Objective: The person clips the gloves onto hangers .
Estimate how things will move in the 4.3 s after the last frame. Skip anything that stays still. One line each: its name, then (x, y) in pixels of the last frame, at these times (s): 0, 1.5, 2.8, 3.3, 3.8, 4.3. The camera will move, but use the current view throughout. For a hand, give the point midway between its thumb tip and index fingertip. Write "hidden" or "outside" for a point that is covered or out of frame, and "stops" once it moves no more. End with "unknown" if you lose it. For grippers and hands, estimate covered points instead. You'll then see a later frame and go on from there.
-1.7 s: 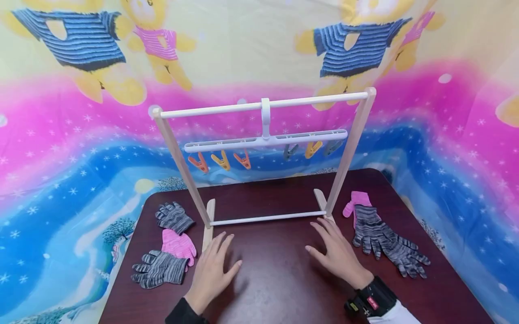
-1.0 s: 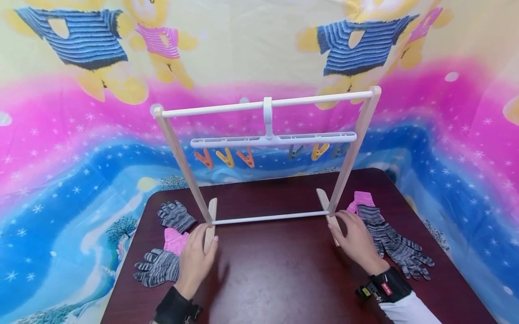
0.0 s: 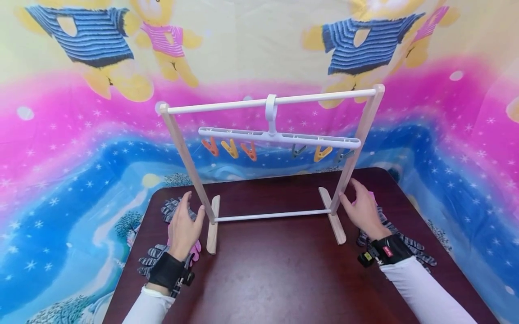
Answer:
left hand: (198, 200) (204, 189) (205, 192) (206, 193) (206, 194) (204, 202)

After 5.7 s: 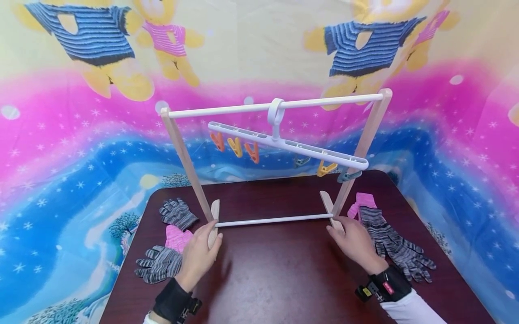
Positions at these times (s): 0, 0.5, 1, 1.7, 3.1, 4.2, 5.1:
left hand: (221, 228) (224, 235) (226, 243) (222, 247) (187, 250) (186, 265) (179, 269)
right hand: (334, 223) (323, 234) (310, 243) (297, 251) (273, 264) (264, 268) (260, 267)

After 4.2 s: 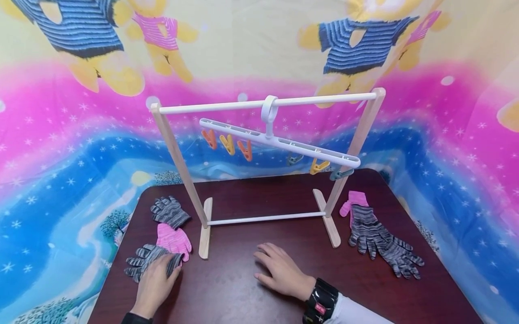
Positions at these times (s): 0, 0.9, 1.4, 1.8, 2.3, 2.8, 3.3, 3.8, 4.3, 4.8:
grey striped knit glove: (152, 261) (150, 262) (150, 261) (147, 258) (154, 245) (159, 244) (170, 241) (187, 239) (201, 235) (209, 227)
left hand: (178, 263) (171, 268) (171, 263) (162, 257) (151, 249) (153, 243) (163, 236) (182, 230) (196, 226) (206, 215)
right hand: (257, 266) (253, 265) (253, 266) (252, 265) (253, 263) (254, 260) (254, 257) (255, 247) (256, 233) (251, 222)

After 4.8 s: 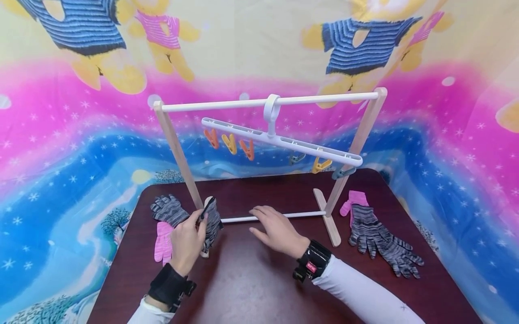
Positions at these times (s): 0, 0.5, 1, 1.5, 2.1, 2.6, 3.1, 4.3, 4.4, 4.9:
grey striped knit glove: (211, 226) (214, 221) (214, 218) (214, 216) (214, 215) (215, 215) stops
left hand: (207, 214) (211, 209) (212, 205) (211, 202) (211, 201) (212, 201) (213, 203) stops
right hand: (252, 221) (242, 209) (230, 191) (220, 178) (217, 161) (214, 149) (215, 140) (216, 140) (217, 141) (216, 149)

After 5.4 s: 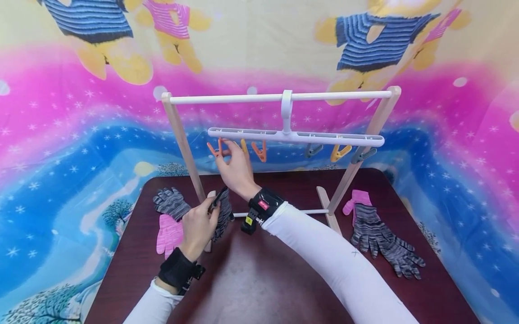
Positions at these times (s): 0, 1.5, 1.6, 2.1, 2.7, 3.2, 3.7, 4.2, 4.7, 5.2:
white hanger with colored clips: (288, 137) (289, 139) (289, 139) (285, 135) (285, 133) (281, 128) stops
right hand: (220, 146) (214, 160) (210, 162) (209, 166) (212, 167) (211, 165) (212, 166) (214, 165) stops

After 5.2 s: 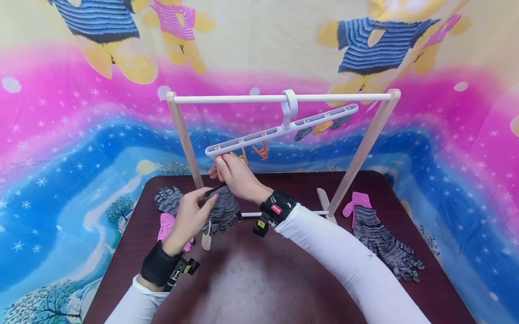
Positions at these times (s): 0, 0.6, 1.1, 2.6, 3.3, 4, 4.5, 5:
right hand: (219, 167) (218, 170) (217, 171) (214, 172) (211, 174) (211, 176) stops

